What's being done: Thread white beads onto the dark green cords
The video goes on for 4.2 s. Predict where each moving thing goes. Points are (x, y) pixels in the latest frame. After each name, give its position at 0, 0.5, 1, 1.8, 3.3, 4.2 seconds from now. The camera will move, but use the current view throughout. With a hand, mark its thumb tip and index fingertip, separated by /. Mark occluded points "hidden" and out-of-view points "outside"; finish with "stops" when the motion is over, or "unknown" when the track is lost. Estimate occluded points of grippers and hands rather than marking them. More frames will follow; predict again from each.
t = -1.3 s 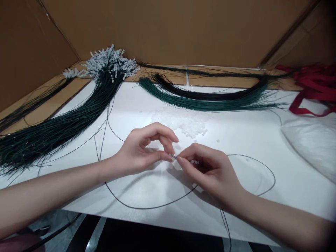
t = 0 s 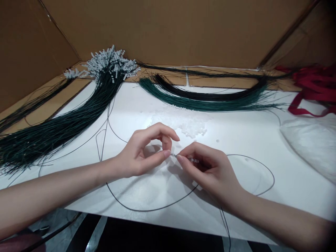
small white bead: hidden hidden hidden (168, 133) (169, 153) (169, 155)
left hand: (173, 154)/(180, 141) (172, 161)/(181, 147) (167, 149)/(173, 135) (162, 132)/(165, 135) (170, 153)/(172, 149) (170, 154)/(173, 150)

